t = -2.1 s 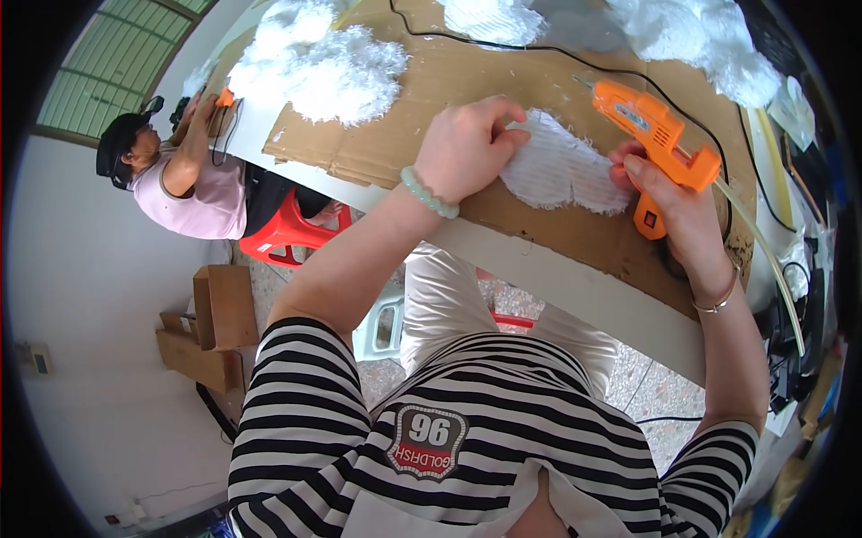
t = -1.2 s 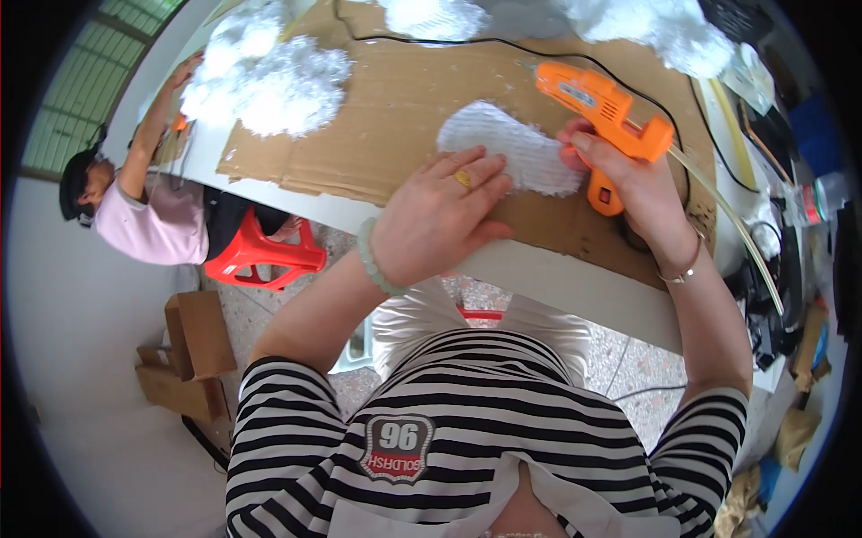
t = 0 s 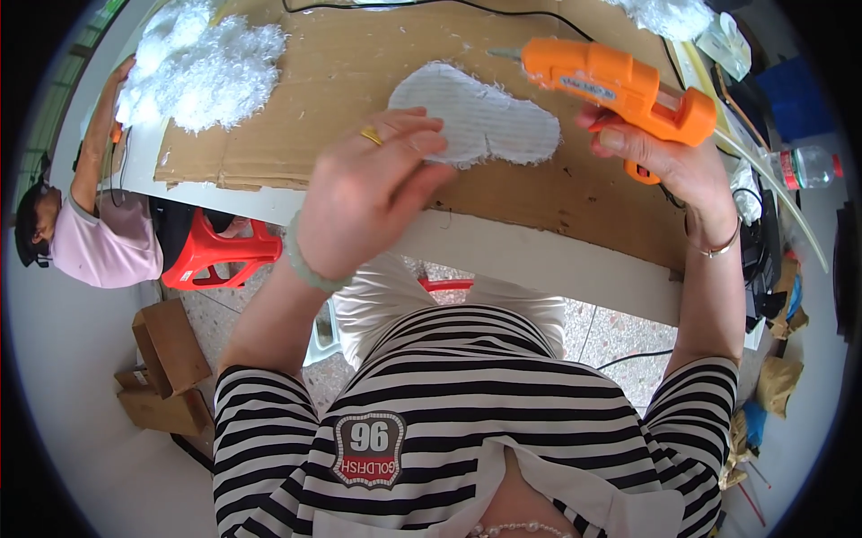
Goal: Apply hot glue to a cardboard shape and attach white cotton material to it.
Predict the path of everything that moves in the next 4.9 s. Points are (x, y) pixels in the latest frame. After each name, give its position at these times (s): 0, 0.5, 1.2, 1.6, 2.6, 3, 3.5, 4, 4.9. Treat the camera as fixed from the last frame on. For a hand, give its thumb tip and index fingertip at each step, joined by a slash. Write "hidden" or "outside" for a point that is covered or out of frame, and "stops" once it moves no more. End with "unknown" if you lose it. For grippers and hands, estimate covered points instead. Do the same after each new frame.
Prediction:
orange hot glue gun: (617, 86) (551, 94) (548, 75) (581, 56) (555, 84) (527, 72) (545, 80) (570, 93) (602, 110)
left hand: (437, 166)/(435, 141) (434, 213)/(428, 164) (438, 210)/(431, 165) (434, 211)/(427, 165) (446, 187)/(448, 143) stops
right hand: (603, 135)/(589, 95) (535, 149)/(527, 113) (530, 115)/(524, 107) (562, 92)/(544, 82) (544, 131)/(548, 110) (519, 113)/(528, 95) (536, 122)/(554, 102) (565, 136)/(574, 110) (596, 154)/(606, 129)

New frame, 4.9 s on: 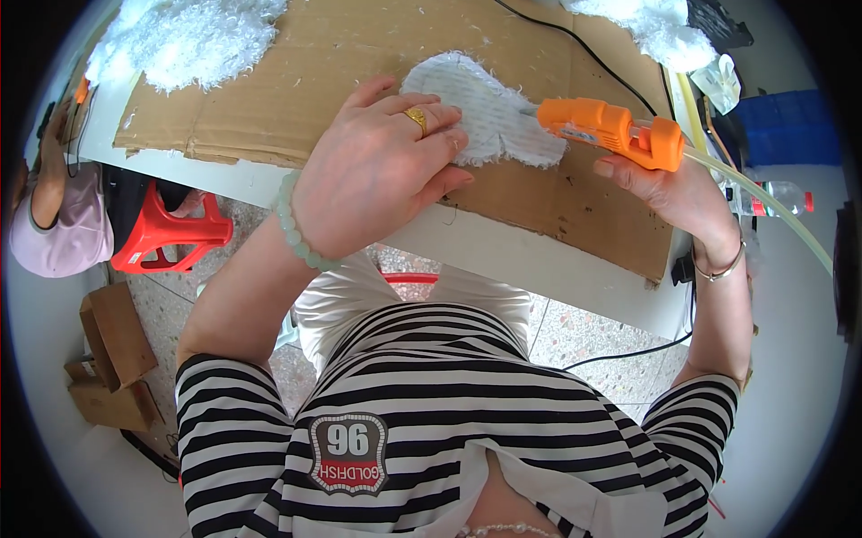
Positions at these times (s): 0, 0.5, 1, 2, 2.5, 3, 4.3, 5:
orange hot glue gun: (610, 128) (638, 139) (633, 143) (592, 108) (589, 107) (612, 128) (611, 96) (607, 97)
left hand: (453, 177)/(456, 140) (450, 173)/(450, 143) (453, 172)/(453, 142) (452, 178)/(454, 142) (454, 175)/(455, 141) (451, 174)/(453, 146) (475, 61)/(474, 57) (428, 90)/(457, 64)
right hand: (600, 168)/(607, 145) (624, 179)/(634, 161) (622, 184)/(630, 164) (580, 148)/(590, 128) (578, 148)/(585, 126) (599, 170)/(615, 153) (595, 105)/(562, 118) (586, 105)/(558, 107)

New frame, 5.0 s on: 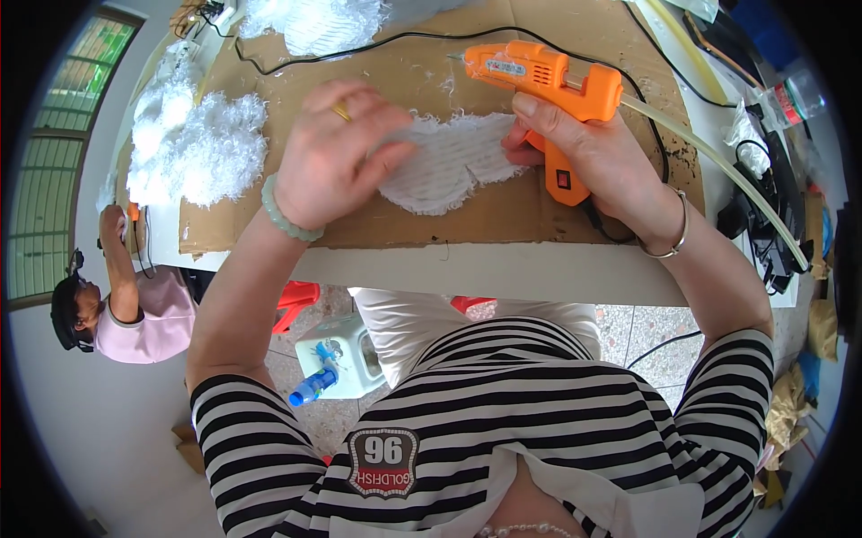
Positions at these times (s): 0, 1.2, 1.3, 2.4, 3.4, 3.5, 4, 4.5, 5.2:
orange hot glue gun: (547, 77) (551, 75) (552, 75) (609, 109) (575, 127) (581, 127) (609, 128) (643, 113) (620, 129)
left hand: (393, 148)/(399, 119) (426, 172)/(443, 130) (428, 171)/(444, 125) (425, 166)/(459, 116) (429, 164)/(460, 120) (428, 165)/(459, 121) (429, 164)/(467, 127) (431, 160)/(472, 118) (473, 118)/(474, 116)
right hand: (522, 100)/(511, 110) (529, 97)/(512, 107) (531, 96)/(514, 106) (604, 144)/(590, 122) (564, 171)/(571, 141) (572, 170)/(579, 138) (599, 171)/(612, 143) (636, 140)/(628, 157) (606, 162)/(603, 159)

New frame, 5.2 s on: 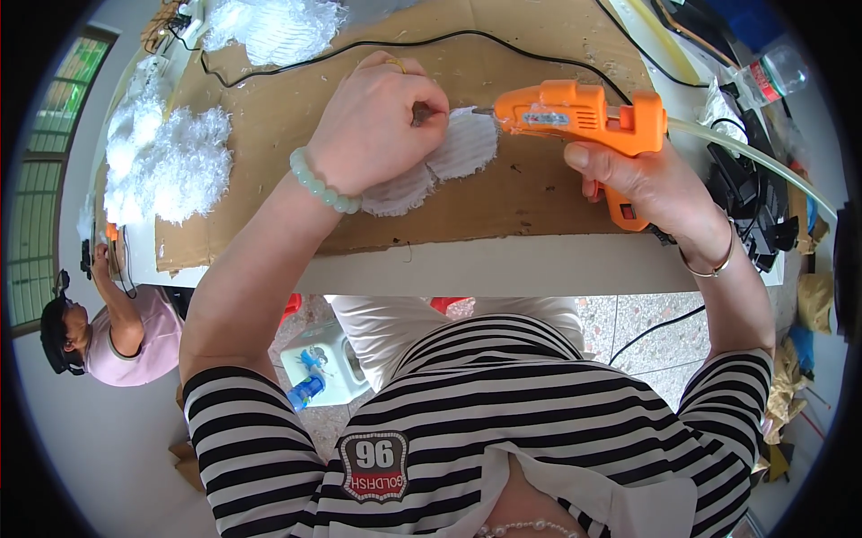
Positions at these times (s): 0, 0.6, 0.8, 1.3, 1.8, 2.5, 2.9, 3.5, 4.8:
orange hot glue gun: (585, 114) (567, 117) (573, 116) (578, 99) (607, 119) (578, 130) (572, 117) (578, 122) (579, 136)
flat white fabric cutout: (424, 156) (428, 157) (431, 157) (430, 151) (423, 147) (409, 142) stops
left hand: (432, 115)/(433, 112) (434, 117)/(437, 119) (436, 134)/(443, 133) (445, 166)/(442, 150) (434, 163)/(431, 152) (443, 240)/(444, 187) (452, 252)/(459, 188) (452, 249)/(457, 191) (455, 244)/(458, 190)
right hand: (570, 149)/(569, 147) (550, 158)/(565, 149) (551, 157)/(566, 147) (563, 136)/(569, 132) (594, 165)/(599, 152) (565, 178)/(577, 152) (560, 160)/(572, 148) (566, 170)/(575, 145) (568, 187)/(578, 155)

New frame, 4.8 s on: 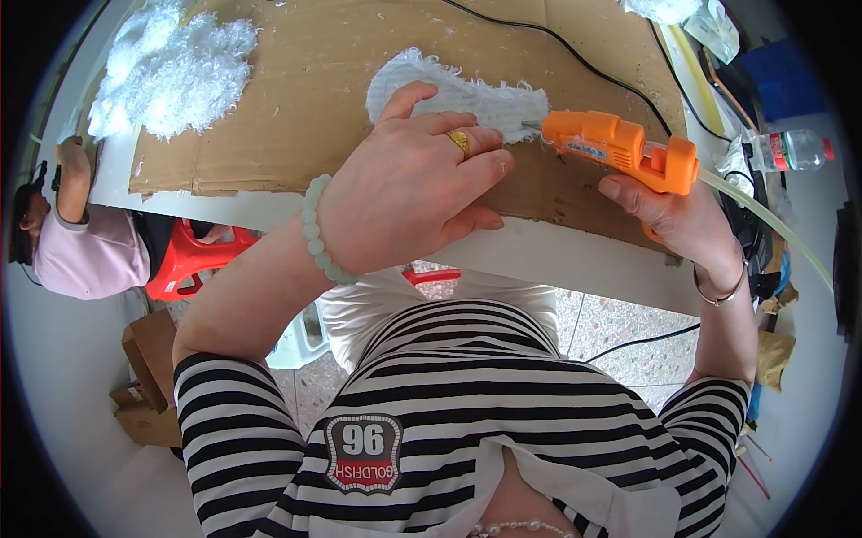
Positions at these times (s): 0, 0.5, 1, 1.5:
orange hot glue gun: (621, 145) (604, 145) (610, 140) (590, 137)
left hand: (482, 215)/(502, 161) (443, 143)/(490, 121) (440, 181)/(461, 141) (444, 188)/(454, 152)
right hand: (603, 187)/(612, 162) (588, 191)/(597, 168) (593, 182)/(600, 164) (572, 183)/(583, 154)

